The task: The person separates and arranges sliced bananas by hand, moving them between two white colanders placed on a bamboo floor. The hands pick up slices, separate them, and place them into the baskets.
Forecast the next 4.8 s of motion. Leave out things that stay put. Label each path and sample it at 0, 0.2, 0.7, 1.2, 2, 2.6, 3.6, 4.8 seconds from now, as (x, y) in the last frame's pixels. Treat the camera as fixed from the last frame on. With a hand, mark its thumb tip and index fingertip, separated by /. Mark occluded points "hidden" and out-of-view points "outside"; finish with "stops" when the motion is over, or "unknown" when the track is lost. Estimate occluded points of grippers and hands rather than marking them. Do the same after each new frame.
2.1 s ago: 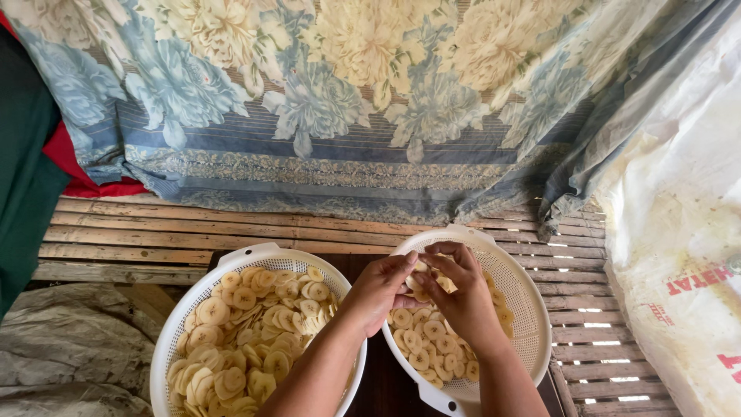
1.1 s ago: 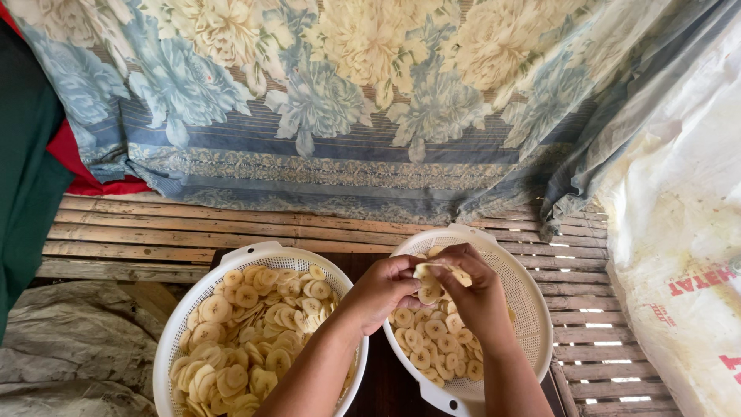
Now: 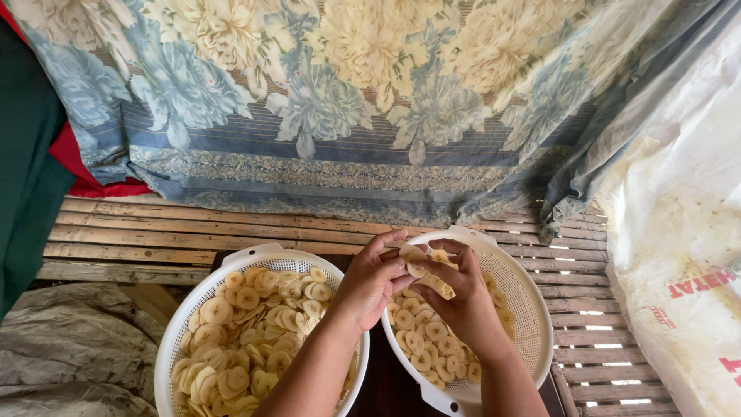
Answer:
small clump of banana slices: (417, 261) (418, 260) (433, 260) hidden hidden hidden hidden hidden
left hand: (406, 259)/(406, 234) (406, 260)/(410, 237) (422, 268)/(428, 233) (322, 311)/(350, 307) (306, 326)/(333, 312) (306, 329)/(328, 316) (327, 329)/(336, 332) (402, 239)/(410, 240)
right hand: (415, 294)/(417, 267) (439, 265)/(433, 262) (439, 265)/(441, 252) (465, 252)/(457, 256) (453, 255)/(445, 261) (453, 255)/(444, 261) (450, 257)/(443, 262) (438, 271)/(435, 265)

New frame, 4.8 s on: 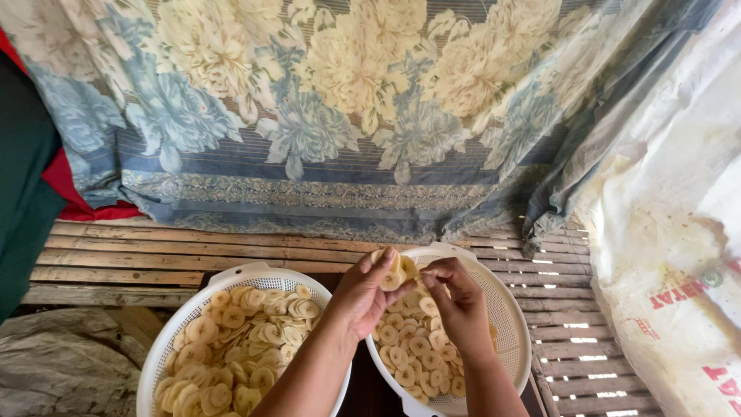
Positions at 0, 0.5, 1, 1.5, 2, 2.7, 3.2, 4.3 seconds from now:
left hand: (389, 252)/(397, 253) (409, 273)/(408, 261) (383, 258)/(398, 251) (389, 260)/(398, 250) (394, 262)/(402, 253) (413, 279)/(411, 262) (408, 275)/(406, 262) (417, 282)/(409, 264)
right hand: (424, 281)/(421, 276) (420, 290)/(418, 272) (409, 293)/(405, 271) (430, 281)/(427, 272) (451, 271)/(438, 277) (430, 276)/(426, 266) (426, 285)/(422, 267) (438, 281)/(434, 271)

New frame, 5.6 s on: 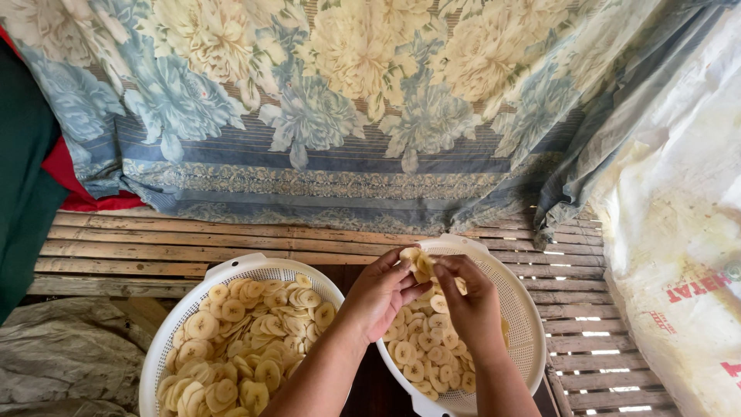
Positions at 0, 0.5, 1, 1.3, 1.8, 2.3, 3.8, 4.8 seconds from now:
white colander heaped with banana slices: (247, 352) (247, 352) (247, 352) (247, 352) (247, 352) (247, 352) (254, 360) (264, 344)
left hand: (407, 259)/(421, 252) (409, 260)/(421, 252) (417, 269)/(423, 260) (407, 261)/(417, 262) (419, 280)/(431, 255) (412, 267)/(417, 254) (368, 301)/(350, 255) (335, 308)/(308, 289)
right hand: (435, 271)/(433, 262) (430, 277)/(430, 260) (442, 268)/(443, 252) (456, 260)/(451, 258) (425, 278)/(427, 262) (462, 263)/(458, 255) (466, 254)/(457, 252) (436, 256)/(440, 256)

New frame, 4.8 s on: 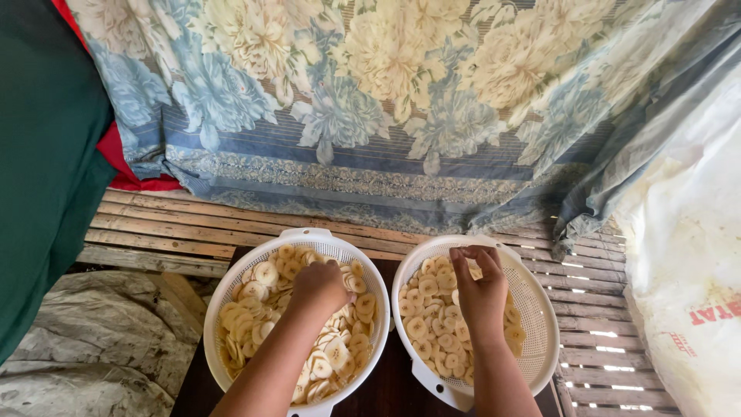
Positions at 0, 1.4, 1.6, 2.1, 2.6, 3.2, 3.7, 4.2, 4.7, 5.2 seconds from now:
large clump of banana slices: hidden (392, 239) (413, 253) (412, 261) (414, 260) (418, 265) (423, 270) stops
left hand: (353, 297)/(329, 277) (394, 228)/(398, 214) (409, 249)/(415, 228) (415, 260)/(418, 233) (414, 255)/(418, 229) (419, 263)/(422, 240) (420, 261)/(427, 248) (419, 258)/(426, 248) (420, 267)/(424, 245) (423, 269)/(428, 249)
right hand: (455, 254)/(459, 254) (407, 324)/(396, 310) (437, 258)/(431, 239) (432, 264)/(426, 248) (455, 262)/(451, 247) (478, 261)/(465, 268) (443, 265)/(446, 259) (438, 265)/(438, 248) (434, 265)/(430, 254) (442, 267)/(441, 245)

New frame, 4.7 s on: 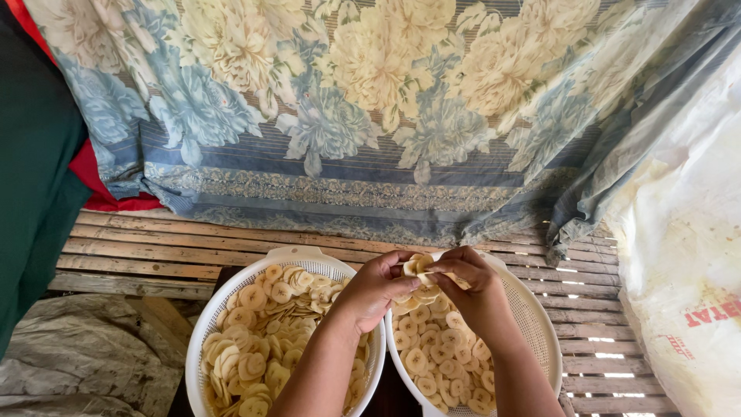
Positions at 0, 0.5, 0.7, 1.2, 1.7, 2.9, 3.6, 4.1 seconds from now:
large clump of banana slices: (417, 284) (421, 285) (422, 286) (420, 287) (415, 285) (409, 271) (409, 274) (415, 277)
left hand: (419, 281)/(421, 258) (422, 283)/(426, 261) (421, 281)/(424, 259) (416, 269)/(424, 267) (412, 264)/(423, 262) (413, 272)/(408, 245) (415, 275)/(412, 249) (423, 273)/(423, 255)
right hand: (434, 279)/(429, 268) (441, 281)/(439, 258) (433, 281)/(433, 262) (435, 280)/(437, 271) (463, 259)/(461, 260) (433, 284)/(430, 263) (433, 277)/(428, 261) (442, 270)/(440, 253)

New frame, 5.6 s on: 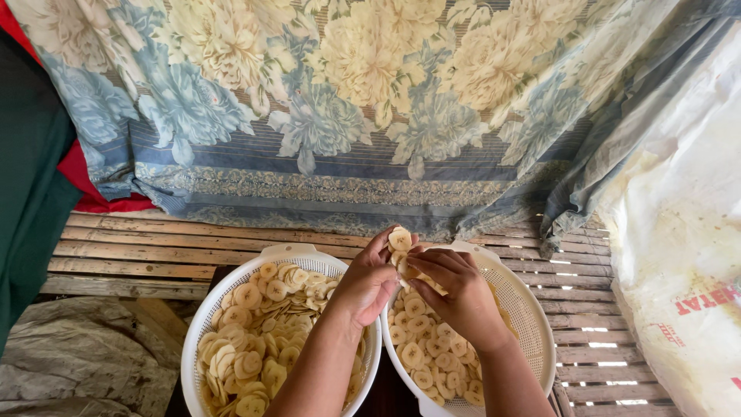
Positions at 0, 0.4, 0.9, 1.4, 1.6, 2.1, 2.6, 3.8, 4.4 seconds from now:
large clump of banana slices: (402, 253) (401, 254) (404, 247) (419, 258) (421, 262) (419, 265) (418, 272) (411, 253) (416, 254)
left hand: (397, 276)/(401, 226) (396, 274)/(400, 226) (393, 265)/(402, 224) (412, 268)/(417, 237) (417, 270)/(424, 242) (415, 266)/(422, 246) (413, 264)/(421, 254) (403, 265)/(404, 226) (408, 264)/(403, 223)
right hand: (414, 282)/(410, 258) (443, 255)/(437, 245) (429, 265)/(422, 260) (422, 267)/(424, 250) (428, 261)/(430, 243) (455, 249)/(452, 240) (455, 253)/(447, 245) (416, 275)/(413, 256) (424, 275)/(427, 263)

